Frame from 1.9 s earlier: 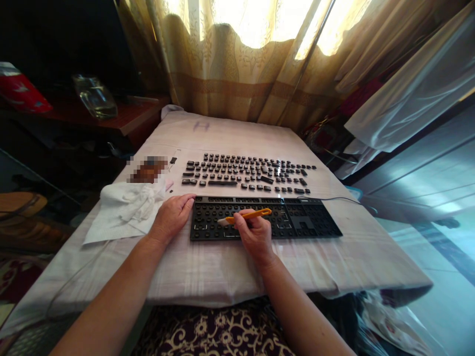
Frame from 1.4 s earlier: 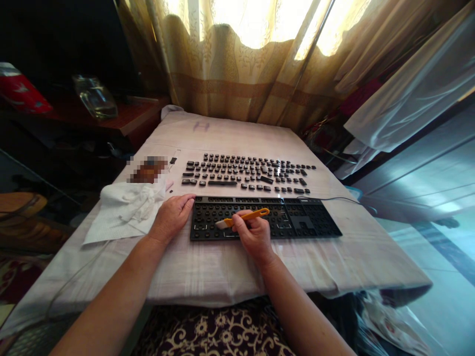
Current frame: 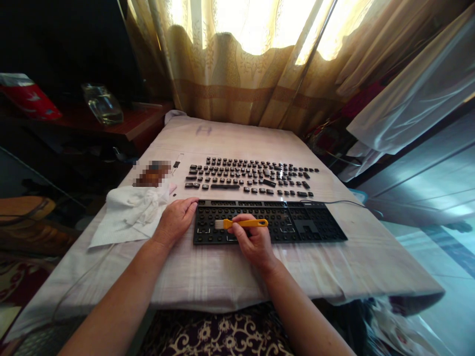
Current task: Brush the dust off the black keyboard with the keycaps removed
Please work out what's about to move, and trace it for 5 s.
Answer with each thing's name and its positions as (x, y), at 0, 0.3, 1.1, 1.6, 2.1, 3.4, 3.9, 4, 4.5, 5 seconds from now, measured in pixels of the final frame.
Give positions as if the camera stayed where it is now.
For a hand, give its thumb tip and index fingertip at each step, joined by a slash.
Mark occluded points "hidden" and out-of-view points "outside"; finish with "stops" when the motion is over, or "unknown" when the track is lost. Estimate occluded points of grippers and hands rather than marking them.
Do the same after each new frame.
small yellow-handled brush: (241, 223) (240, 225) (240, 224) (242, 223) (240, 226) (230, 227) (229, 229) (228, 229) (224, 234) (223, 234)
right hand: (235, 224)/(231, 224) (234, 226)/(229, 226) (233, 225)/(229, 225) (235, 223)/(232, 224) (233, 227)/(230, 226) (222, 227)/(218, 227) (222, 231)/(219, 230) (221, 232)/(218, 230) (217, 236)/(214, 235) (217, 235)/(213, 235)

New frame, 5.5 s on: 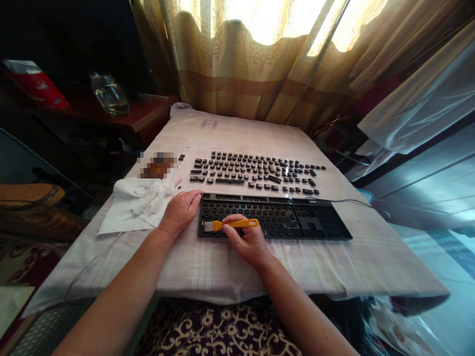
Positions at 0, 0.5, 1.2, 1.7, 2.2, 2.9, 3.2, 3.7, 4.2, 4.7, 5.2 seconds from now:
small yellow-handled brush: (231, 224) (229, 227) (229, 225) (238, 222) (243, 223) (245, 222) (240, 224) (257, 220) (252, 227) (249, 231) (253, 227)
right hand: (224, 226)/(220, 226) (223, 228)/(219, 229) (224, 227)/(220, 227) (231, 223)/(227, 222) (237, 223)/(233, 224) (238, 222)/(234, 223) (234, 226)/(230, 227) (248, 219)/(247, 217) (245, 227)/(242, 227) (243, 229)/(239, 233) (247, 226)/(244, 227)

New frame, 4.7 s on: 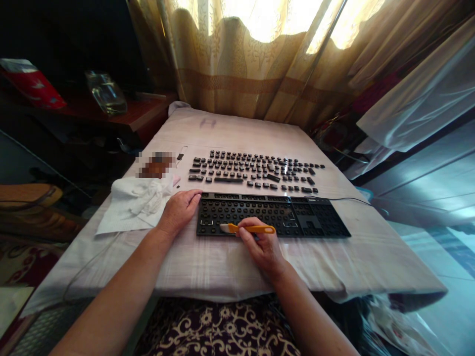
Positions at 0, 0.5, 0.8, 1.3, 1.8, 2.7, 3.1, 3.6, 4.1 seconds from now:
small yellow-handled brush: (247, 229) (251, 226) (247, 227) (253, 224) (262, 219) (279, 225) (275, 226) (280, 223) (278, 227)
right hand: (241, 228)/(237, 231) (245, 225)/(242, 226) (242, 227)/(238, 229) (246, 224)/(243, 224) (254, 219)/(252, 218) (273, 223)/(269, 225) (269, 224)/(266, 226) (274, 221)/(270, 223) (272, 227)/(267, 227)

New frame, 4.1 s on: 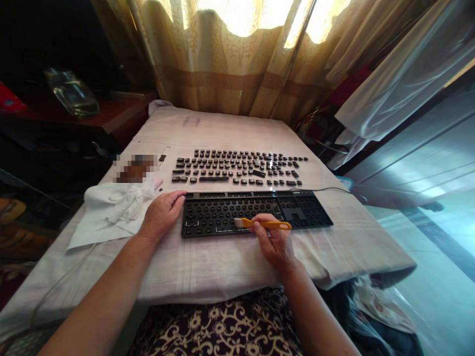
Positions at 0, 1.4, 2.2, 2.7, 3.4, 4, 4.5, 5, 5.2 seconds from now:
small yellow-handled brush: (262, 223) (286, 215) (325, 210) (328, 202) (310, 209) (261, 220) (253, 221) (252, 221) (257, 218)
black keyboard without keycaps: (257, 212) (257, 212) (253, 214) (251, 211) (233, 209) stops
left hand: (182, 198)/(186, 195) (183, 198)/(187, 194) (181, 197)/(184, 195) (181, 197)/(185, 194) (168, 190)/(169, 185) (207, 222)/(204, 196) (209, 226)/(206, 199) stops
right hand: (256, 224)/(251, 224) (279, 211)/(275, 211) (322, 202)/(316, 206) (325, 194)/(320, 201) (304, 202)/(297, 207) (256, 221)/(250, 218) (249, 221)/(243, 223) (249, 220)/(243, 223) (253, 217)/(248, 219)

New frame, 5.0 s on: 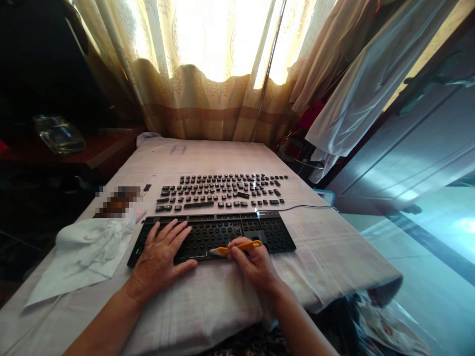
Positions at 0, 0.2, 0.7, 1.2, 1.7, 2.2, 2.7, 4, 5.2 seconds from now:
small yellow-handled brush: (236, 248) (240, 244) (238, 245) (250, 242) (249, 242) (246, 246) (245, 245) (254, 241) (256, 242)
right hand: (233, 247)/(227, 250) (236, 243)/(232, 246) (236, 245)/(231, 245) (245, 240)/(241, 243) (245, 241)/(241, 243) (242, 245)/(237, 245) (242, 245)/(237, 247) (252, 239)/(247, 242) (252, 238)/(247, 242)

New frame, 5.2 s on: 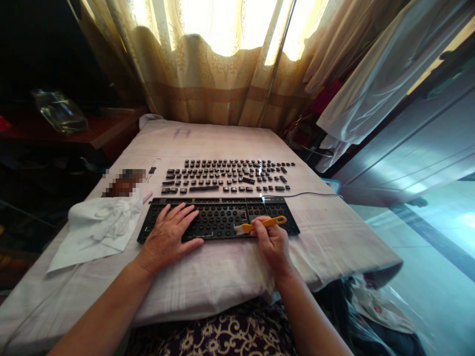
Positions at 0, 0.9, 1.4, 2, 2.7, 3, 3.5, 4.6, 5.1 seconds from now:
small yellow-handled brush: (260, 224) (261, 223) (275, 223) (270, 222) (271, 223) (266, 223) (310, 198) (283, 174) (274, 185)
left hand: (201, 238)/(198, 213) (200, 238)/(198, 213) (201, 238)/(198, 213) (201, 238)/(197, 213) (201, 238)/(197, 212) (200, 238)/(198, 213) (198, 237)/(196, 212) (205, 168)/(203, 168) (201, 184)/(198, 186)
right hand: (257, 221)/(252, 225) (259, 219)/(254, 222) (273, 219)/(266, 223) (267, 218)/(262, 222) (270, 218)/(264, 222) (265, 218)/(259, 222) (308, 192)/(299, 195) (284, 169)/(279, 174) (270, 181)/(268, 188)

